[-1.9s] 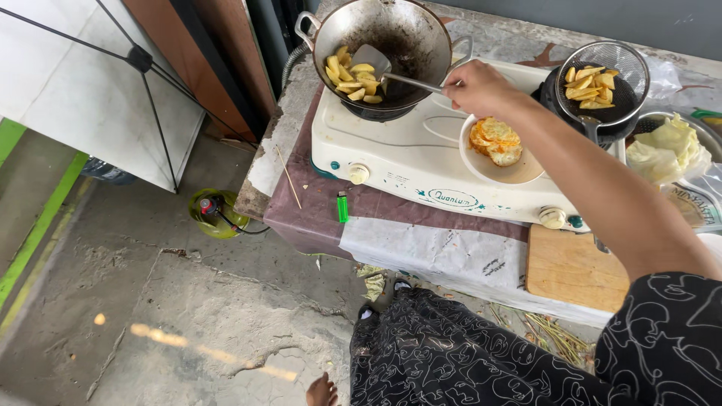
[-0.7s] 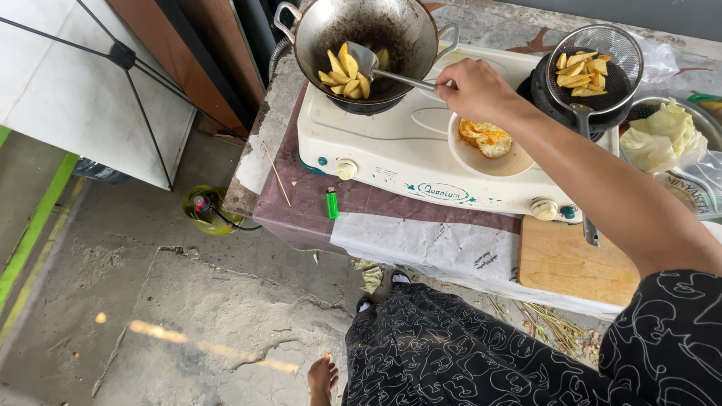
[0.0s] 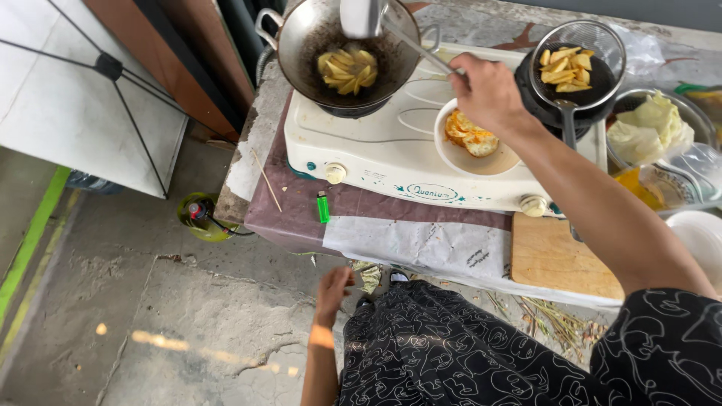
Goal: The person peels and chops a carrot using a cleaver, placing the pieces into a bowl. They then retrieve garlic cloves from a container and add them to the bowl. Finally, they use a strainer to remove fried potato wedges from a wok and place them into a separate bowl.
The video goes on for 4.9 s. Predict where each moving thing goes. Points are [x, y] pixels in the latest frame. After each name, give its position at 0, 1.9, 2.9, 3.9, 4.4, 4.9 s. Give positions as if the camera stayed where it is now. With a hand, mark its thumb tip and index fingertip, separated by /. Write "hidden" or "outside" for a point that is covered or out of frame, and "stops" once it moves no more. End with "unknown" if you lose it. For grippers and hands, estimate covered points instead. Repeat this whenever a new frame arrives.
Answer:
metal spatula: [397, 34] hidden [396, 68] outside [382, 69] [392, 57]
mesh strainer with grey handle: [573, 85] [316, 10] [298, 28] [332, 57] [300, 20] [295, 26]
fried potato wedges: [347, 70] [347, 70] [369, 59] [346, 51] [355, 72] [367, 62]
left hand: [347, 271]/[352, 272] [342, 106]/[339, 103] [286, 113]/[291, 117] [304, 125]/[314, 124] [282, 99]/[293, 103] [276, 107]/[287, 111]
right hand: [453, 77]/[453, 70] outside [450, 82]/[450, 80] [469, 8]/outside [419, 81]/[419, 78] [446, 71]/[445, 69]

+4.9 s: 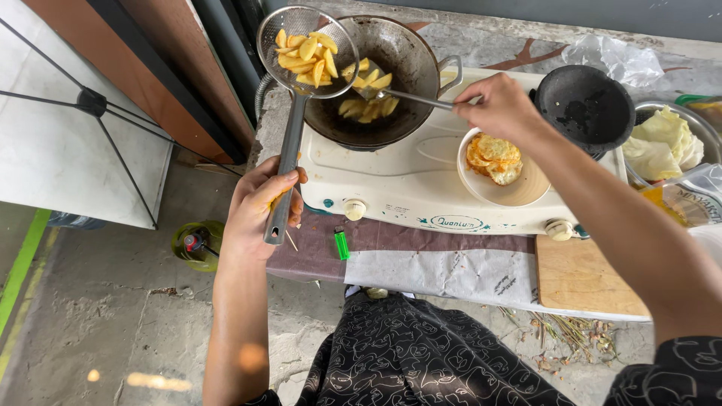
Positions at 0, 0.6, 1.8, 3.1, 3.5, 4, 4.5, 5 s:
metal spatula: [400, 95] [404, 61] [376, 109] [422, 31] [391, 108] [371, 117] [417, 87] [417, 23]
mesh strainer with grey handle: [305, 74] [348, 98] [304, 80] [320, 88] [297, 82] [299, 82] [301, 88] [336, 97]
fried potato wedges: [368, 92] [354, 72] [302, 58] [318, 64] [294, 56] [297, 58] [299, 66] [337, 74]
left hand: [292, 172]/[301, 171] [329, 179]/[338, 168] [292, 174]/[302, 160] [297, 178]/[311, 163] [285, 177]/[296, 160] [285, 176]/[296, 160] [301, 173]/[307, 168] [311, 181]/[324, 167]
right hand: [459, 111]/[457, 107] [478, 82]/[477, 75] [425, 125]/[423, 119] [485, 58]/[483, 52] [438, 124]/[435, 124] [433, 129]/[431, 125] [498, 95]/[499, 89] [481, 52]/[477, 47]

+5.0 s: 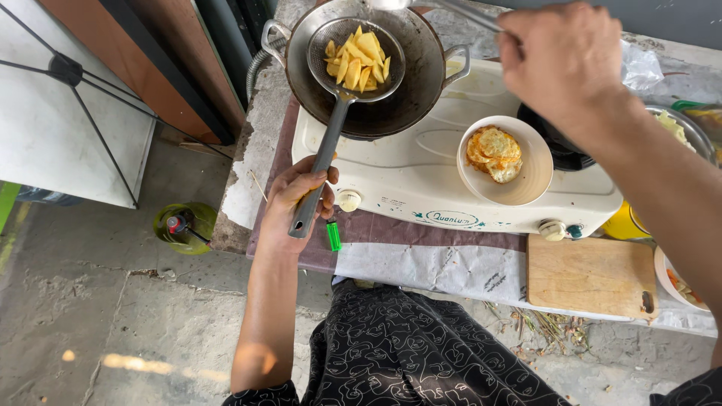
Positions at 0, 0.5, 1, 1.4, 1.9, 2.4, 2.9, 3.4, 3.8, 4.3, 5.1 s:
metal spatula: [442, 6] [409, 86] [389, 114] [405, 108] [431, 80] [465, 17] [398, 106] [403, 103] [426, 92] [433, 48] [443, 61]
mesh strainer with grey handle: [350, 83] [316, 61] [310, 67] [302, 73] [319, 78] [330, 81] [318, 68] [308, 68] [302, 66] [350, 89] [388, 78]
fried potato wedges: [358, 60] [320, 35] [316, 41] [307, 46] [322, 56] [334, 60] [320, 43] [311, 45] [304, 44] [352, 68] [387, 55]
left hand: [318, 173]/[332, 158] [293, 165]/[307, 143] [290, 166]/[302, 147] [291, 167]/[302, 148] [306, 165]/[317, 151] [303, 166]/[318, 152] [300, 158]/[313, 142] [297, 158]/[309, 143] [299, 153]/[310, 146] [339, 176]/[349, 166] [395, 182]/[397, 161]
right hand: [510, 43]/[506, 37] [467, 112]/[463, 109] [465, 127]/[463, 120] [488, 116]/[485, 107] [535, 69]/[534, 60] [504, 45]/[505, 35] [452, 112]/[451, 107] [477, 113]/[476, 107] [513, 100]/[512, 93] [516, 71]/[519, 60] [496, 154]/[502, 140]

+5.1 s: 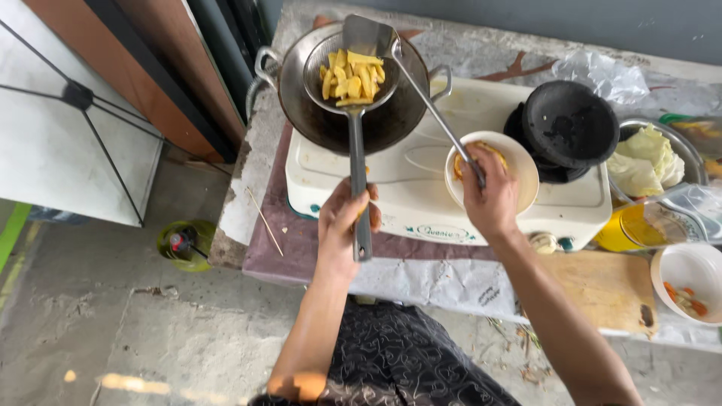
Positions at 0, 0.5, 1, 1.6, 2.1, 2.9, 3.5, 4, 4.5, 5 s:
metal spatula: [411, 81] [410, 83] [406, 106] [409, 90] [417, 86] [405, 106] [377, 115] [385, 116] [394, 119] [405, 130]
mesh strainer with grey handle: [353, 97] [362, 94] [363, 103] [369, 82] [376, 67] [374, 71] [347, 85] [356, 80] [373, 86] [391, 102]
fried potato wedges: [351, 77] [363, 74] [362, 90] [368, 67] [382, 38] [385, 36] [357, 60] [371, 54] [386, 65] [406, 82]
left hand: [362, 194]/[367, 174] [367, 182]/[374, 168] [366, 197]/[371, 176] [366, 195]/[370, 176] [371, 190]/[376, 162] [374, 198]/[375, 176] [346, 193]/[351, 170] [343, 194]/[349, 168] [370, 199]/[375, 176] [391, 213]/[393, 185]
right hand: [466, 167]/[471, 153] [454, 173]/[462, 160] [448, 183]/[454, 171] [453, 181]/[459, 168] [463, 176]/[469, 165] [444, 194]/[449, 183] [413, 198]/[419, 187] [412, 200]/[421, 187] [432, 198]/[439, 185] [443, 206]/[448, 195]

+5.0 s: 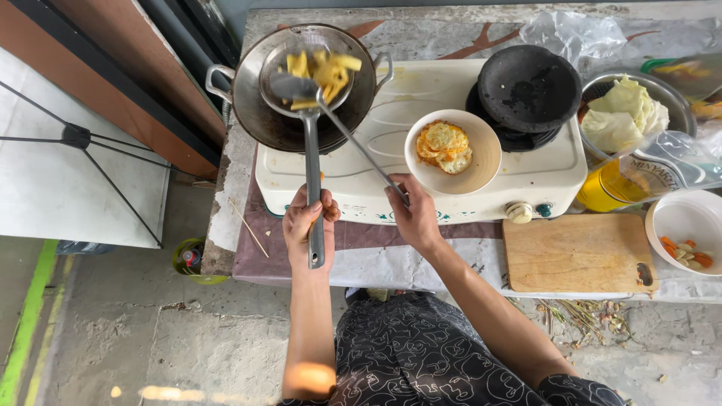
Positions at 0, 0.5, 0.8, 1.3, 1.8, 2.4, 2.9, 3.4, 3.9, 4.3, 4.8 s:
metal spatula: [337, 122] [553, 78] [592, 110] [550, 100] [535, 110] [578, 134] [562, 150] [578, 124] [551, 99] [546, 97] [550, 105]
mesh strainer with grey handle: [309, 97] [449, 60] [516, 90] [536, 96] [532, 94] [532, 92] [526, 96] [526, 96] [537, 90] [531, 85] [530, 86]
fried potato wedges: [322, 76] [461, 32] [525, 71] [542, 77] [537, 78] [540, 74] [533, 78] [533, 78] [542, 78] [537, 70] [536, 69]
left hand: [316, 202]/[320, 175] [440, 191]/[442, 175] [503, 197]/[506, 185] [539, 193]/[539, 185] [531, 188]/[530, 180] [527, 196]/[523, 185] [432, 216]/[432, 205] [454, 230]/[456, 226] [551, 239]/[546, 214] [550, 232]/[541, 206] [550, 232]/[545, 210]
right hand: [390, 189]/[393, 178] [535, 188]/[538, 179] [580, 189]/[581, 186] [555, 171]/[570, 156] [536, 180]/[541, 175] [548, 188]/[551, 190] [529, 199]/[536, 201] [551, 198]/[557, 195] [555, 176]/[564, 169] [549, 169]/[563, 157] [543, 175]/[563, 159]

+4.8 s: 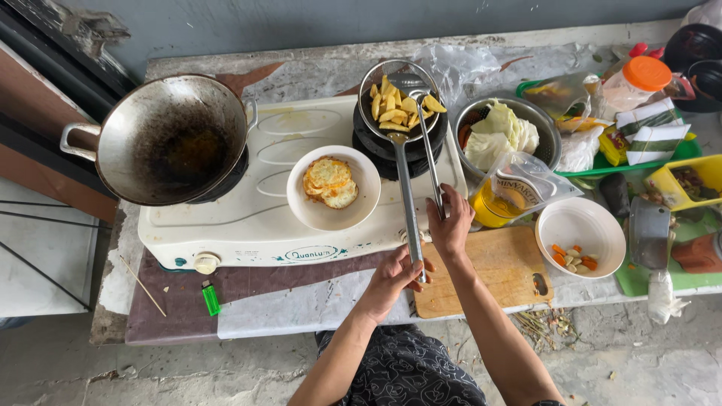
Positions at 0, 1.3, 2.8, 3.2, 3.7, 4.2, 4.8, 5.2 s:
cream stove knob: [205, 263] [222, 273] [221, 272] [218, 271] [218, 269] [213, 273] [193, 297] [181, 302]
left hand: [421, 264]/[425, 240] [217, 267]/[214, 271] [220, 266]/[210, 270] [217, 264]/[208, 267] [218, 263]/[207, 265] [215, 263]/[207, 268] [211, 277]/[201, 284] [199, 278]/[191, 283]
right hand: [429, 202]/[443, 185] [469, 251]/[474, 242] [464, 256]/[469, 248] [461, 255]/[467, 248] [461, 254]/[467, 247] [458, 254]/[465, 247] [414, 276]/[420, 269] [409, 287]/[417, 278]

